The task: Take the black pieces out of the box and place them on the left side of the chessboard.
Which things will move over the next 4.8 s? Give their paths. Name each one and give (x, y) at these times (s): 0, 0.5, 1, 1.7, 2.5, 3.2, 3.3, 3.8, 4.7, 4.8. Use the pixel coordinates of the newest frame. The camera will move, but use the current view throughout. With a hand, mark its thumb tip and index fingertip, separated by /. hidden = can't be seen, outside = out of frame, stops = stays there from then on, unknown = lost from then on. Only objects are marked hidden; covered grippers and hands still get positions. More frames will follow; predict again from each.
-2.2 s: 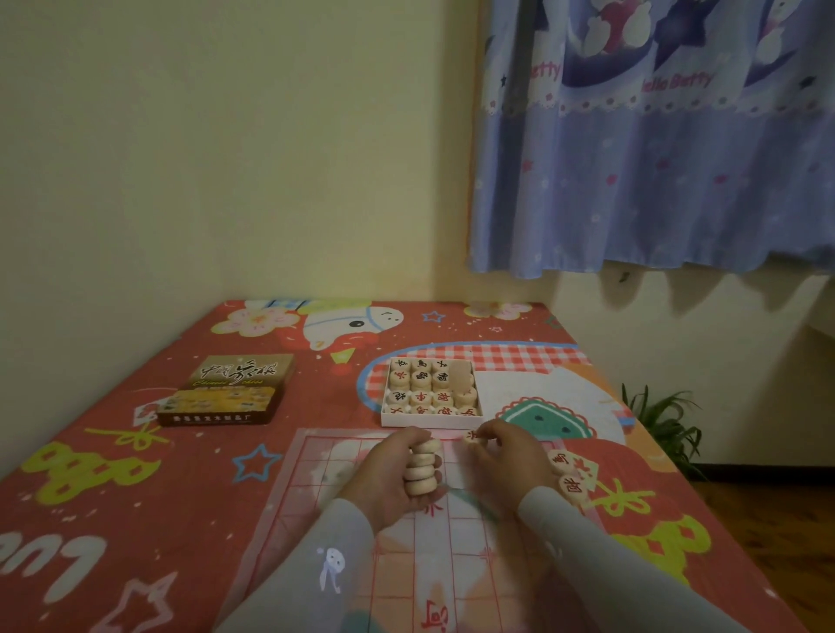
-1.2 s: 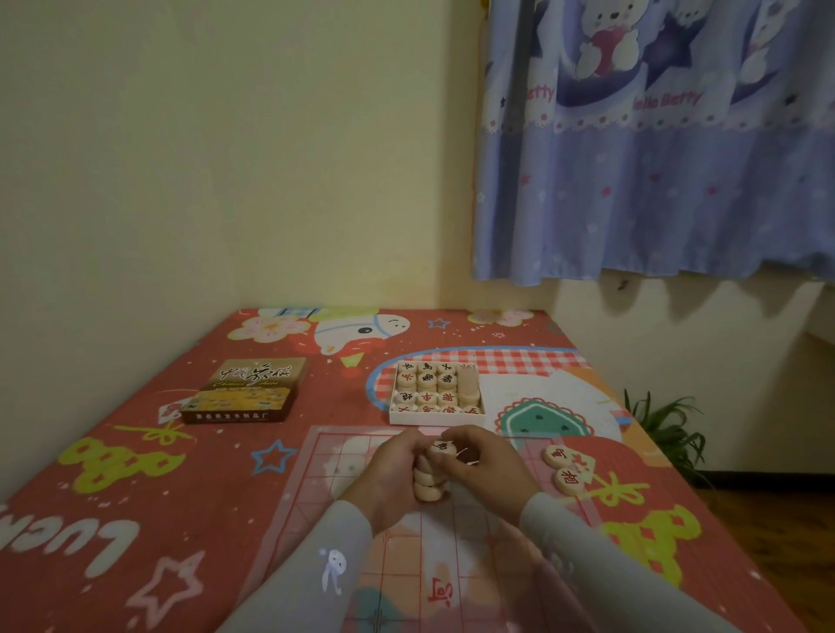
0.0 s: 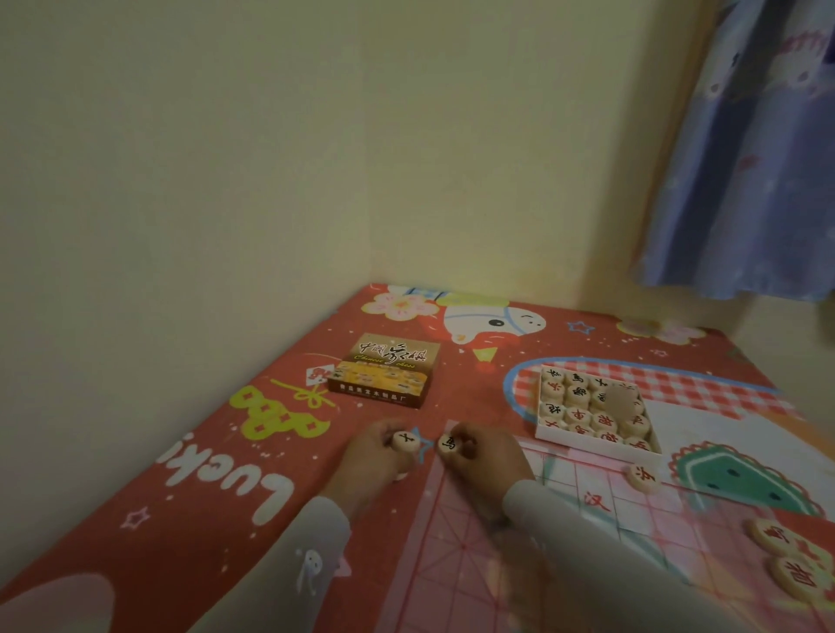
black advisor chess piece: (406, 441) (427, 452) (451, 465) (432, 497) stops
black chariot chess piece: hidden hidden (403, 476) (399, 478) (480, 433) (457, 425) stops
black general chess piece: hidden hidden hidden (393, 506) (393, 454) (403, 445) (405, 445) (436, 460) (428, 532) (424, 530)
left hand: (412, 463)/(409, 425) (429, 467)/(424, 427) (417, 486)/(414, 449) (407, 501)/(408, 460) (400, 450)/(397, 433) (397, 440)/(407, 416) (399, 440)/(408, 416) (428, 457)/(439, 428) (380, 487)/(382, 489) (394, 468)/(391, 475)
right hand: (442, 445)/(447, 439) (424, 439)/(438, 439) (442, 474)/(446, 464) (431, 485)/(432, 486) (470, 438)/(474, 413) (458, 421)/(454, 423) (463, 415)/(456, 412) (424, 472)/(420, 440) (438, 524)/(438, 515) (464, 503)/(467, 505)

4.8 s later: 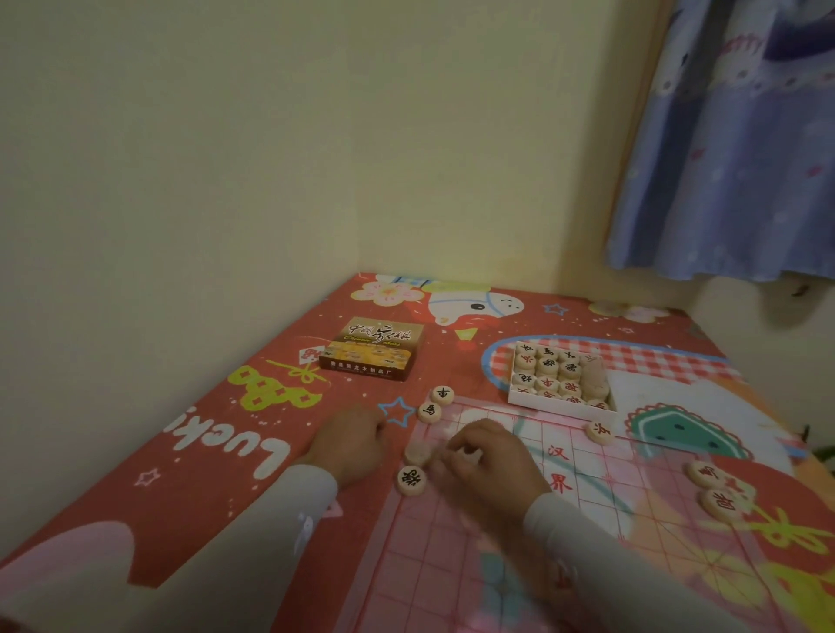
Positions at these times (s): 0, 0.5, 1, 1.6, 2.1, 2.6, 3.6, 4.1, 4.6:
red chariot chess piece: hidden hidden hidden hidden hidden hidden hidden (555, 395) (697, 425)
left hand: (384, 426)/(382, 433) (529, 365)/(521, 366) (533, 363)/(538, 353) (563, 363)/(558, 353) (563, 375)/(562, 364) (563, 379)/(561, 361) (557, 361)/(578, 372) (568, 390)/(584, 396) (602, 396)/(607, 415)
right hand: (444, 450)/(447, 452) (592, 374)/(595, 374) (591, 374)/(592, 370) (596, 367)/(596, 359) (574, 358)/(581, 353) (569, 366)/(575, 355) (545, 391)/(547, 366) (549, 396)/(544, 386) (689, 428)/(696, 411)

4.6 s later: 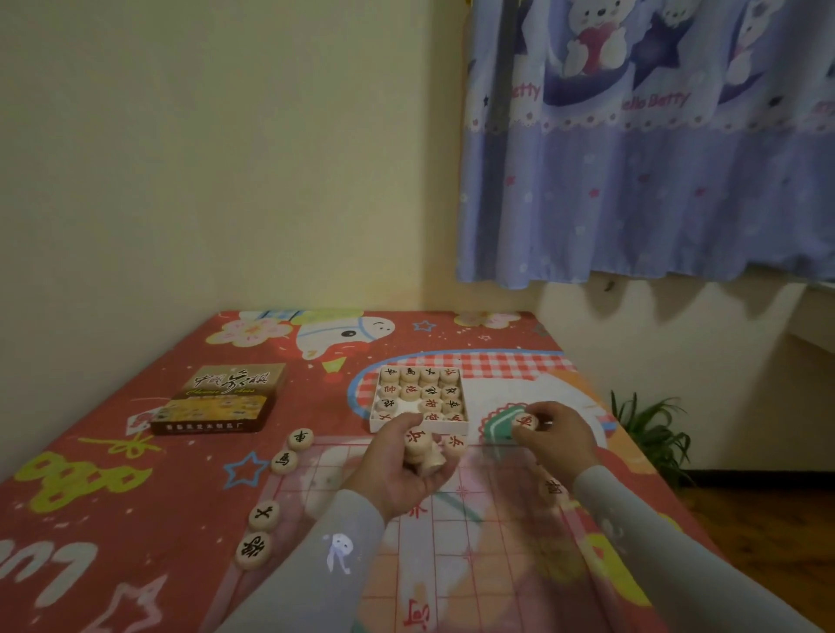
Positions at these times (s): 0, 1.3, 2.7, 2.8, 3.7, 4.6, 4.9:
red chariot chess piece: (524, 423) (532, 443) stops
red soldier chess piece: (417, 441) (437, 456) (461, 486) stops
black elephant chess piece: hidden hidden (393, 482) (393, 484) (346, 474) (271, 487) (271, 487)
red soldier chess piece: hidden hidden hidden hidden (305, 464) (233, 480) (265, 480)
black elephant chess piece: hidden hidden hidden hidden (300, 481) (222, 497) (247, 496)
red chariot chess piece: hidden hidden hidden hidden (301, 493) (223, 511) (247, 510)
left hand: (435, 416)/(445, 432) (450, 432)/(463, 435) (398, 437)/(414, 458) (395, 437)/(415, 459) (310, 461)/(307, 461) (228, 475)/(209, 487) (289, 452)/(308, 462)
right hand: (516, 428)/(522, 410) (425, 468)/(429, 442) (453, 483)/(460, 478) (454, 480)/(456, 471) (338, 484)/(342, 474) (273, 470)/(275, 481) (270, 480)/(279, 476)

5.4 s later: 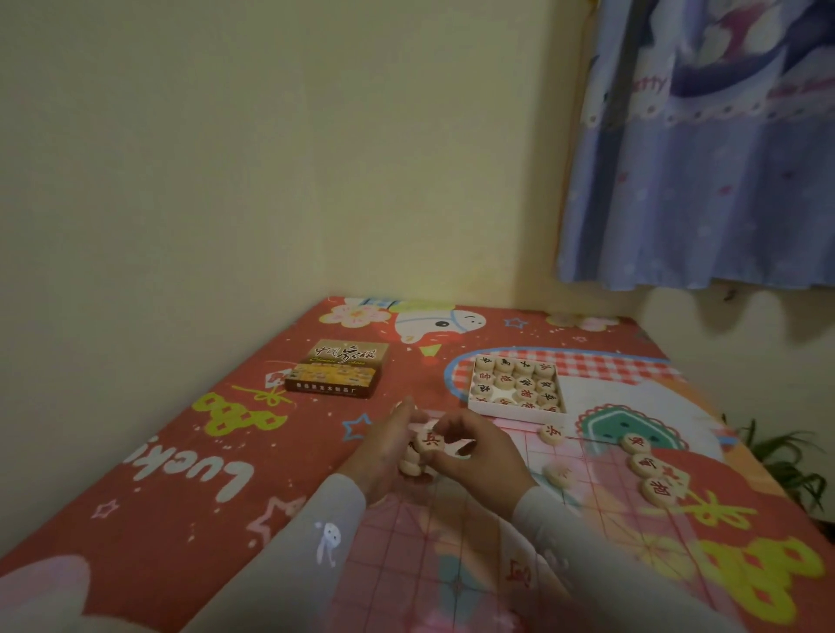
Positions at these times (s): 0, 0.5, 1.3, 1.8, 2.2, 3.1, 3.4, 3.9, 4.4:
red soldier chess piece: (429, 441) (538, 484) (570, 527) stops
black elephant chess piece: (402, 448) (437, 452) (513, 487) (546, 493) (455, 513) (343, 552) (343, 552) hidden hidden
red chariot chess piece: (402, 459) (435, 463) (487, 479) (524, 490) (412, 441) (377, 458) (400, 457) (551, 474) outside
left hand: (412, 398)/(434, 419) (442, 447)/(454, 438) (528, 516)/(525, 469) (543, 506)/(556, 458) (435, 447)/(426, 416) (384, 475)/(389, 438) (405, 485)/(424, 436) (470, 466)/(472, 443) (557, 461)/(548, 449)
right hand: (426, 457)/(435, 436) (534, 498)/(541, 486) (571, 512)/(574, 511) (537, 498)/(552, 481) (449, 521)/(448, 501) (402, 475)/(400, 484) (390, 461)/(407, 466) (540, 477)/(544, 461) outside

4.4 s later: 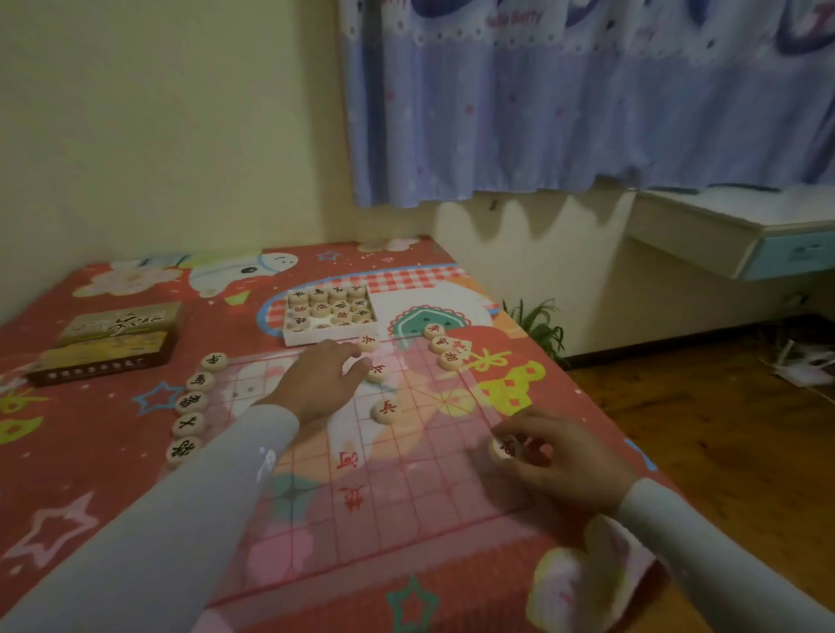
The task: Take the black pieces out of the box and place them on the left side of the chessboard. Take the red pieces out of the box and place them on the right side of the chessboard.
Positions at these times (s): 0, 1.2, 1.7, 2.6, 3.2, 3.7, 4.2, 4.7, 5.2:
red chariot chess piece: (505, 448) (537, 503) stops
left hand: (367, 359)/(361, 353) (334, 321)/(327, 318) (306, 300)/(304, 295) (322, 289)/(315, 282) (313, 294)/(306, 280) (304, 303)/(300, 280) (304, 305)/(301, 281) (328, 307)/(324, 290) (310, 279)/(300, 276)
right hand: (502, 460)/(489, 436) (382, 326)/(384, 334) (338, 291)/(340, 298) (353, 287)/(353, 282) (333, 303)/(340, 289) (330, 295)/(335, 280) (334, 310)/(336, 294) (337, 306)/(342, 289) (320, 293)/(327, 268)

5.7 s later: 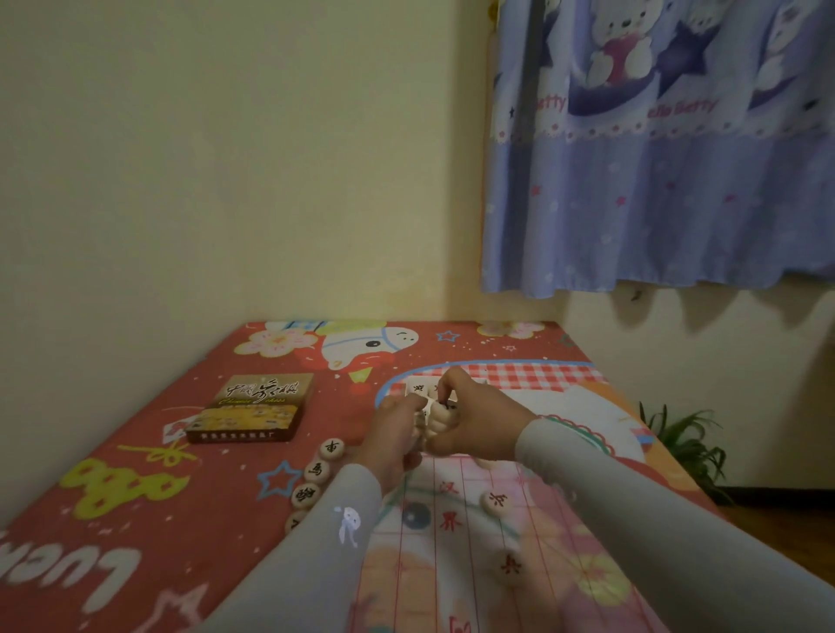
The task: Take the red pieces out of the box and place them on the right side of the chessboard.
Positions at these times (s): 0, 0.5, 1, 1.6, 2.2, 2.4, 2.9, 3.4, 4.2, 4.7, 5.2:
handful of wooden chess pieces: (425, 420) (436, 471) (430, 484) (425, 490) (445, 500) (482, 516) (516, 526) (321, 492) (206, 545) (264, 548) (294, 541)
black advisor chess piece: hidden hidden (418, 460) (425, 448) (541, 499) (608, 532) (666, 587) (406, 568) (249, 622) outside hidden
red soldier chess piece: hidden hidden hidden hidden hidden hidden hidden hidden hidden (260, 523) (320, 506)
left hand: (423, 403)/(427, 404) (436, 424)/(451, 453) (433, 447)/(455, 458) (427, 437)/(454, 448) (446, 450)/(464, 469) (480, 467)/(506, 487) (518, 476)/(541, 497) (310, 446)/(319, 478) (197, 493)/(191, 539) (278, 487)/(290, 508) (298, 482)/(328, 498)
right hand: (427, 445)/(437, 401) (421, 473)/(428, 432) (417, 453)/(414, 443) (418, 455)/(419, 424) (522, 502)/(531, 475) (585, 535)/(598, 516) (648, 592)/(640, 547) (401, 582)/(395, 537) (254, 609)/(271, 605) (232, 547)/(254, 499) (304, 524)/(317, 485)

